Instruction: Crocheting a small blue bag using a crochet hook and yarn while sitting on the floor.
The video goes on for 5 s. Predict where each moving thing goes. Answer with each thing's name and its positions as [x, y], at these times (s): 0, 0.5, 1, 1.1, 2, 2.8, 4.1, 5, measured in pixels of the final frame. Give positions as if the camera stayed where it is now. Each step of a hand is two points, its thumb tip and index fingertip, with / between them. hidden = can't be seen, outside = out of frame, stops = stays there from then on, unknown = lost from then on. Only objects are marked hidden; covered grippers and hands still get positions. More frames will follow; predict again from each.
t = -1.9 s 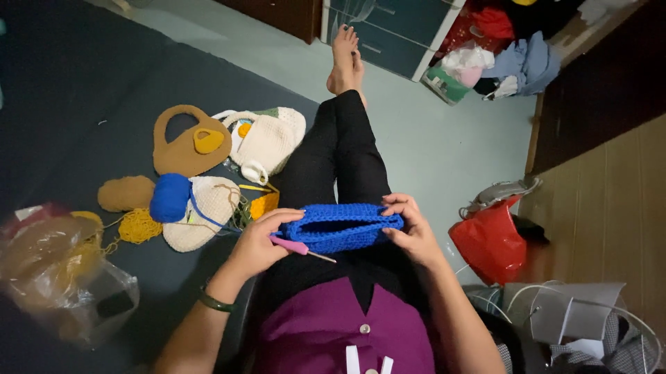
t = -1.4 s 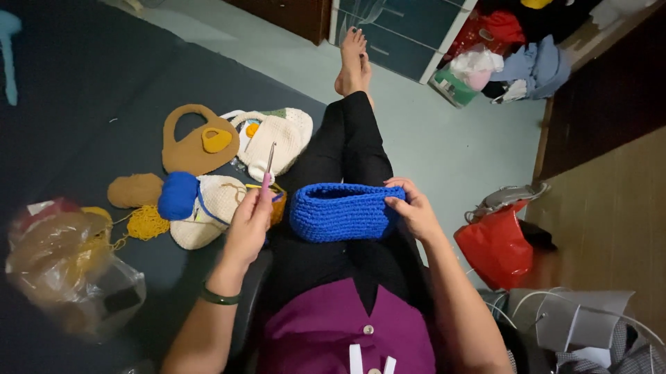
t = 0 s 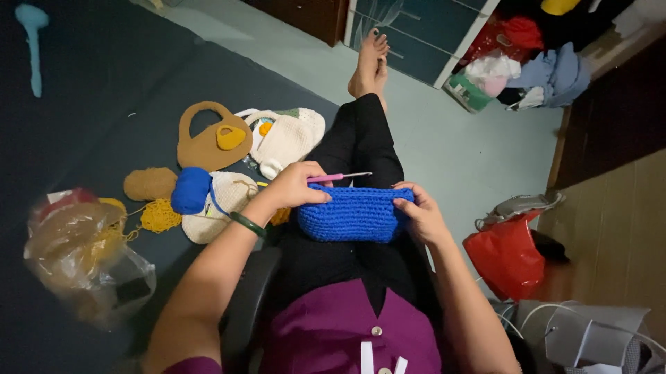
blue crocheted bag: [354, 214] [350, 213] [351, 208] [355, 201] [354, 204] [356, 203] [351, 232] [360, 238]
pink-handled crochet hook: [337, 177] [327, 172] [296, 185] [302, 175] [306, 167] [309, 165] [321, 238] [314, 253]
left hand: [326, 202]/[327, 188] [323, 207]/[324, 190] [319, 226]/[311, 185] [320, 210]/[312, 182] [324, 168]/[311, 168] [324, 169]/[314, 168] [331, 244]/[326, 218] [325, 258]/[324, 212]
right hand: [393, 203]/[395, 191] [392, 208]/[393, 186] [382, 240]/[405, 180] [378, 223]/[402, 180] [390, 186]/[390, 210] [392, 187]/[389, 206] [373, 251]/[383, 239] [395, 259]/[407, 218]

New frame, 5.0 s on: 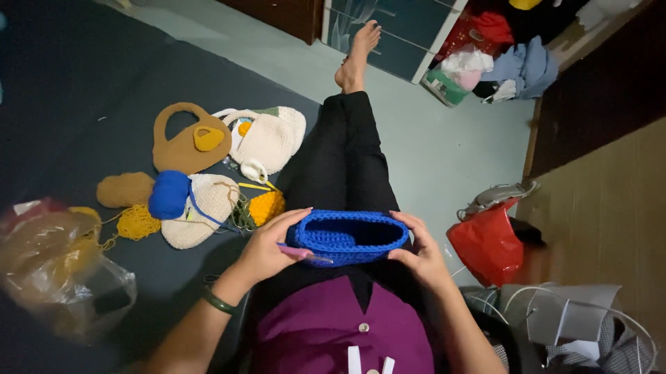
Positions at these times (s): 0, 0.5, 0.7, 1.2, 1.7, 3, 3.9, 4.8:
blue crocheted bag: [349, 237] [349, 241] [348, 241] [348, 246] [349, 250] [354, 232] [349, 235] [348, 210]
pink-handled crochet hook: [303, 253] [299, 247] [299, 247] [291, 265] [292, 277] [315, 247] [417, 228] [417, 192]
left hand: [314, 258]/[311, 212] [314, 256]/[310, 234] [314, 254]/[309, 235] [313, 264]/[309, 246] [309, 280]/[310, 254] [315, 248]/[315, 218] [316, 244]/[312, 211] [327, 193]/[318, 185]
right hand: [383, 256]/[394, 215] [387, 254]/[392, 234] [386, 252]/[391, 236] [390, 266]/[393, 242] [398, 275]/[396, 249] [324, 252]/[317, 244] [384, 245]/[392, 202] [392, 196]/[395, 184]

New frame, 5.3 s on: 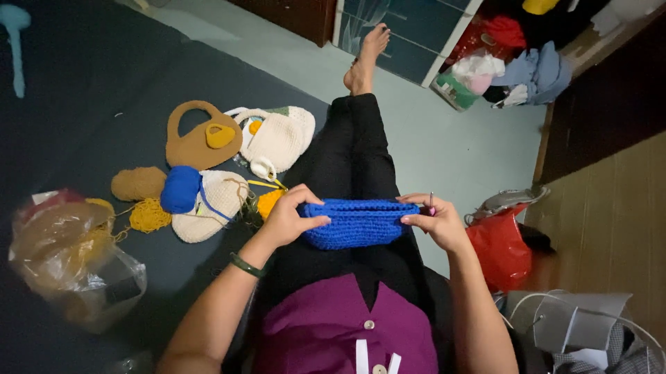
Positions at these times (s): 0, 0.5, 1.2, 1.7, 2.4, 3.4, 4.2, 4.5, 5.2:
blue crocheted bag: [357, 222] [355, 223] [350, 225] [351, 225] [340, 223] [345, 221] stops
pink-handled crochet hook: [432, 208] [432, 211] [425, 223] [424, 223] [417, 227] [417, 248] [420, 256] [404, 259] [393, 260]
left hand: [327, 223]/[321, 207] [327, 229]/[321, 213] [321, 235]/[316, 219] [318, 234]/[318, 219] [375, 240]/[375, 221] [381, 231]/[380, 223] [386, 239]/[385, 232] stops
right hand: [401, 221]/[403, 204] [397, 223]/[401, 207] [394, 238]/[398, 218] [391, 235]/[396, 219] [384, 241]/[388, 223] [415, 255]/[409, 245] [415, 265]/[416, 250] [401, 271]/[407, 254] [392, 270]/[395, 255]

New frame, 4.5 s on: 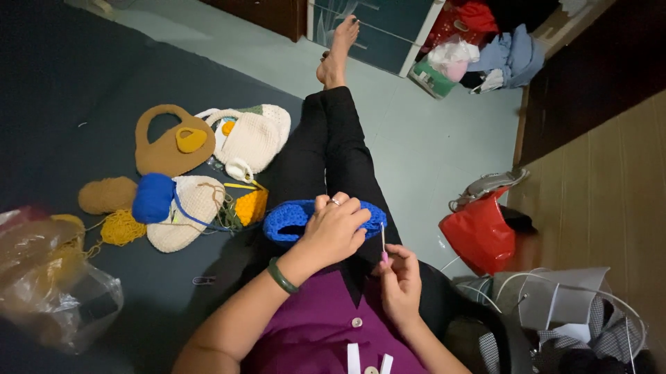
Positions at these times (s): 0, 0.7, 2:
right hand: [382, 265]/[387, 247] [373, 265]/[375, 249] [373, 262]/[374, 252]

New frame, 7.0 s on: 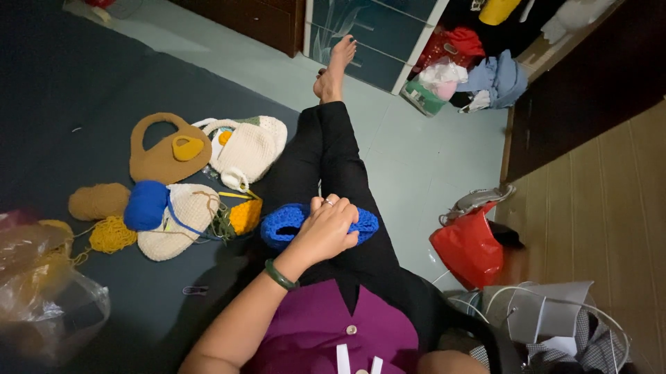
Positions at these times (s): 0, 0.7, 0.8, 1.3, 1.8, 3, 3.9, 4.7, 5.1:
pink-handled crochet hook: hidden hidden [406, 256] [367, 239] [368, 239] [362, 229] [360, 226] [361, 228] [370, 237]
left hand: [354, 234]/[351, 222] [355, 224]/[351, 214] [353, 219]/[350, 210] [354, 215]/[349, 207] [357, 218]/[353, 214] [332, 208]/[350, 200] [368, 208]/[367, 205] [353, 208]/[350, 203] [356, 212]/[354, 210]
right hand: [544, 373]/[500, 360] [434, 298]/[417, 302] [412, 262]/[394, 260] [366, 245]/[365, 226] [364, 243]/[362, 220] [361, 236]/[367, 231] [363, 229]/[367, 204] [365, 231]/[366, 227] [365, 240]/[364, 223]

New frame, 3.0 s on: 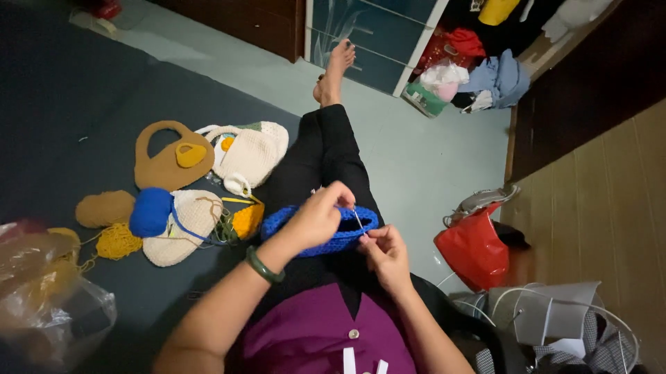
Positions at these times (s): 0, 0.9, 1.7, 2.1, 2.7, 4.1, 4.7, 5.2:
pink-handled crochet hook: [364, 232] [362, 229] [363, 230] [372, 240] [361, 232] [389, 245] [381, 223] [384, 203]
left hand: [333, 211]/[351, 203] [370, 210]/[369, 207] [354, 210]/[352, 206] [358, 215]/[355, 213] [353, 220]/[349, 217] [351, 203]/[346, 202] [328, 219]/[331, 221] [320, 222]/[332, 217]
right hand: [363, 238]/[369, 234] [365, 231]/[368, 207] [367, 234]/[368, 229] [367, 242]/[365, 225] [366, 236]/[365, 230] [379, 243]/[376, 245] [354, 226]/[369, 211] [354, 216]/[385, 171]

